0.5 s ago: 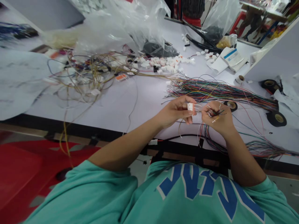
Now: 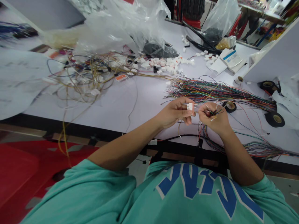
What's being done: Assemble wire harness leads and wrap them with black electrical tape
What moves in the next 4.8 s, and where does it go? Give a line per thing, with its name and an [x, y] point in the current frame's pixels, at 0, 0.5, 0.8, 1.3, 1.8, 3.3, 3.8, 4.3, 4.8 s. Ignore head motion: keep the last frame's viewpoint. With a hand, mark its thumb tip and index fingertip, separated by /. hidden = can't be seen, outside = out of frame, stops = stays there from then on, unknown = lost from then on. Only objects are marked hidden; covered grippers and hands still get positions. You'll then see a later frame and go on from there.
multicolored wire harness leads: [204, 125] [203, 126] [203, 123] [201, 123] [202, 123] [206, 121] [210, 120] [207, 121] [204, 122]
left hand: [196, 114]/[194, 106] [196, 114]/[193, 106] [193, 111]/[194, 103] [193, 124]/[191, 123] [200, 117]/[194, 129] [197, 113]/[193, 115] [198, 114]/[192, 114] [196, 109]/[192, 111] [195, 108]/[190, 111]
right hand: [200, 114]/[201, 117] [197, 114]/[198, 117] [201, 108]/[194, 107] [204, 105]/[198, 108] [205, 105]/[200, 107] [202, 113]/[198, 108] [215, 96]/[211, 103] [204, 103]/[201, 105] [205, 105]/[203, 110]

